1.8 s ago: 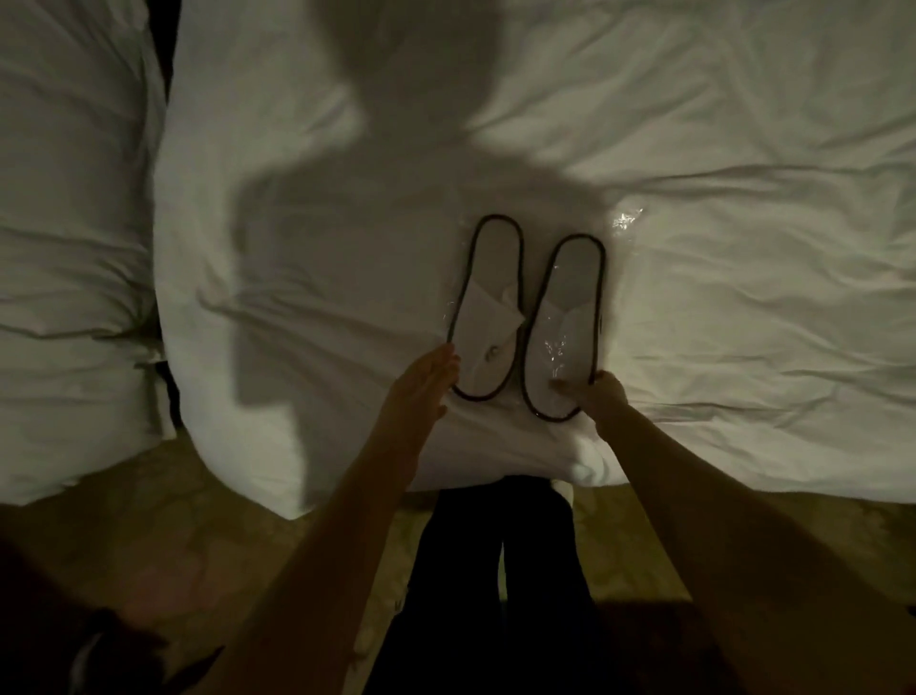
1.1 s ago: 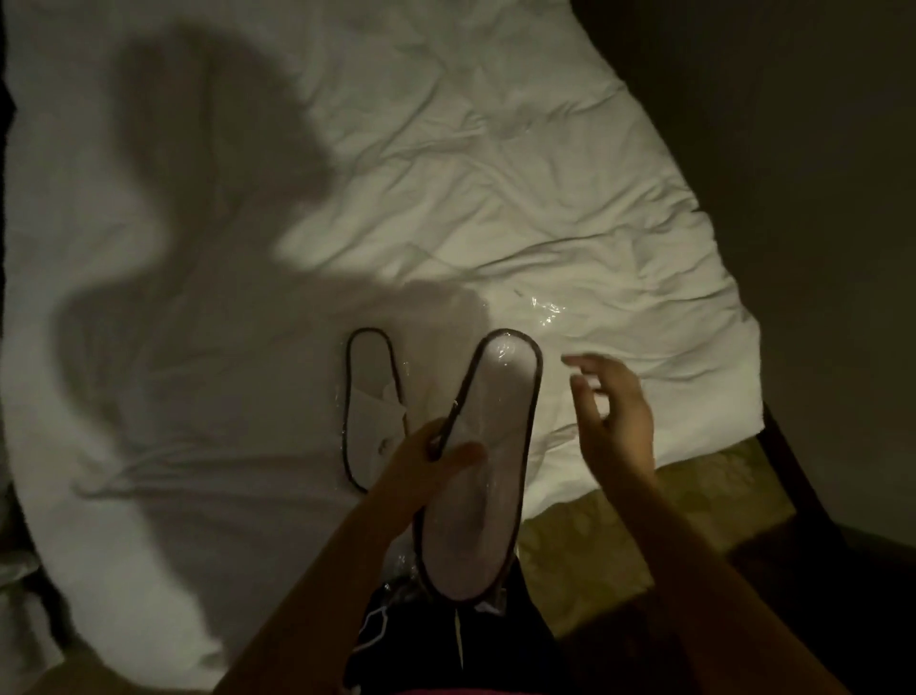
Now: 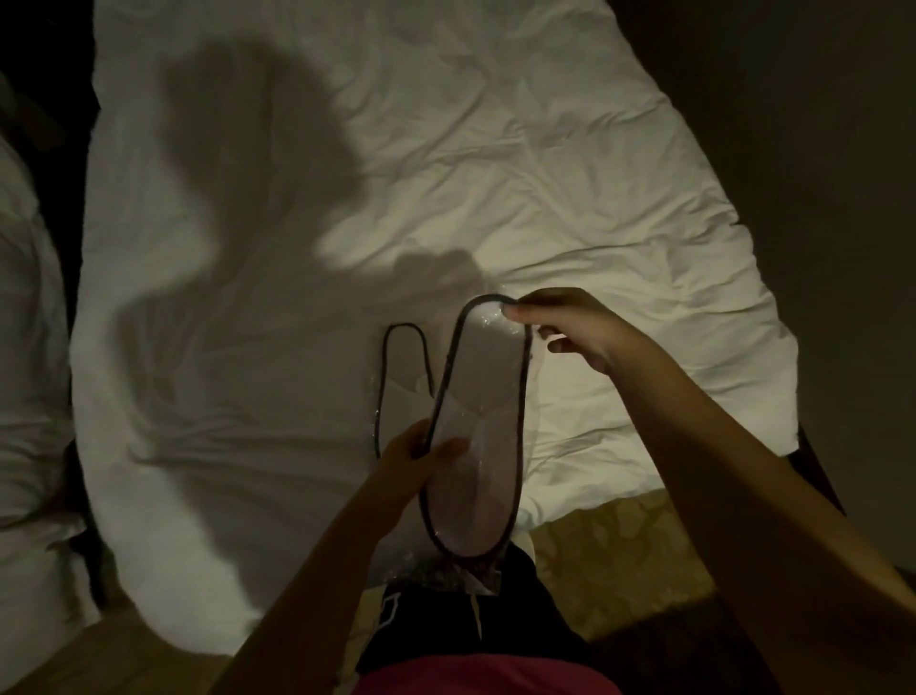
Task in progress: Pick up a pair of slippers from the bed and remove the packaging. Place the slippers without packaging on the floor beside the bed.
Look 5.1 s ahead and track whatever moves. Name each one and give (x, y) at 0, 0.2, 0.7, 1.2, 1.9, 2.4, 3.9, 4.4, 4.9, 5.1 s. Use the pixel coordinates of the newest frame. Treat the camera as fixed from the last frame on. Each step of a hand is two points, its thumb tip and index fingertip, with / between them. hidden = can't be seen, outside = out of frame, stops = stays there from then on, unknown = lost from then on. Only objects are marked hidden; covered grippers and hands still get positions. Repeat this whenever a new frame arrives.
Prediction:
white slipper with dark trim: (478, 427) (474, 411) (569, 313) (595, 347) outside outside hidden hidden (684, 352) (746, 323)
white slipper with dark trim: hidden hidden hidden hidden hidden outside hidden hidden (715, 345) (715, 345)
clear plastic slipper bag: (471, 451) (455, 446) (419, 459) (484, 389) stops
left hand: (469, 441)/(463, 423) (456, 435)/(454, 419) (411, 434)/(413, 440) (455, 367)/(422, 367) (837, 363)/(833, 364) outside unknown
right hand: (503, 304)/(506, 319) (504, 301)/(500, 315) (658, 226)/(644, 230) (688, 272)/(671, 277) (901, 397)/(886, 384) outside unknown

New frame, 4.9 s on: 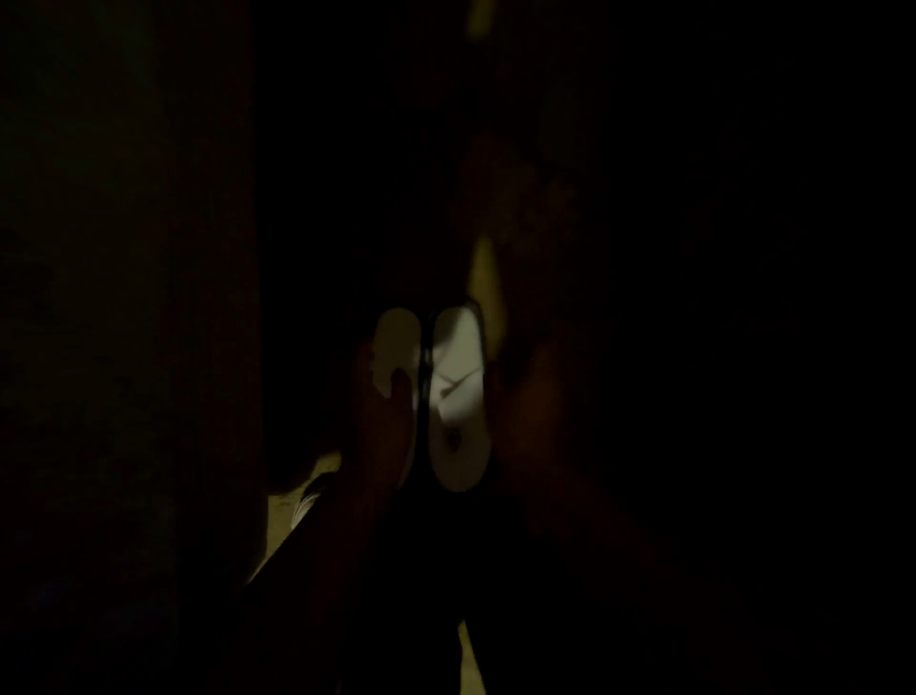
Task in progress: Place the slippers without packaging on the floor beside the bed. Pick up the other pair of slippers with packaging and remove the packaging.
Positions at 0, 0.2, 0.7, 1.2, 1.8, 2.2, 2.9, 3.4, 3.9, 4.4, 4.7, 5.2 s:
white slipper with dark trim: (396, 381) (385, 465) hidden hidden hidden hidden hidden hidden hidden hidden hidden hidden
left hand: (396, 356)/(364, 334) outside unknown
right hand: (506, 344)/(521, 333) (716, 34)/(715, 6) unknown

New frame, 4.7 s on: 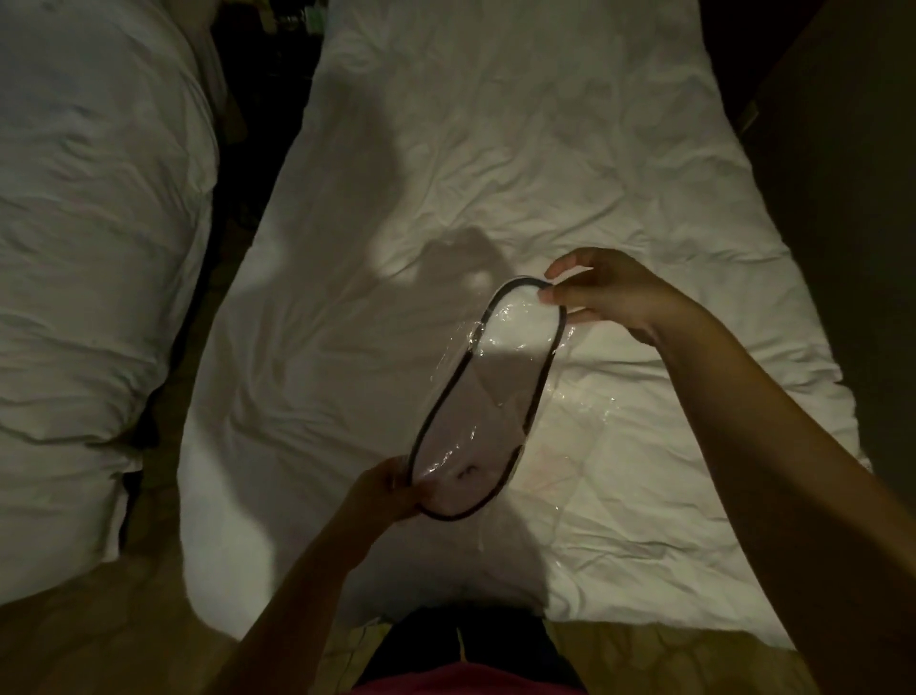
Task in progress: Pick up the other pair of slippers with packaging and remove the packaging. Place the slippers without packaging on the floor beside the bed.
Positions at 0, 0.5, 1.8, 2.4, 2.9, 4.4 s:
white slipper with dark trim: (487, 400) (598, 308) (406, 403) (112, 529) outside (272, 497)
white slipper with dark trim: hidden hidden hidden (21, 568) outside (223, 493)
clear plastic slipper bag: (479, 416) (446, 458) (506, 433) (506, 433) hidden hidden
left hand: (434, 487)/(429, 469) (425, 517)/(427, 519) (403, 432)/(396, 423) (24, 639)/(100, 595) outside (199, 507)/(197, 507)
right hand: (538, 302)/(540, 284) (658, 238)/(665, 222) (419, 443)/(455, 403) (67, 609)/(109, 563) outside (255, 511)/(276, 508)

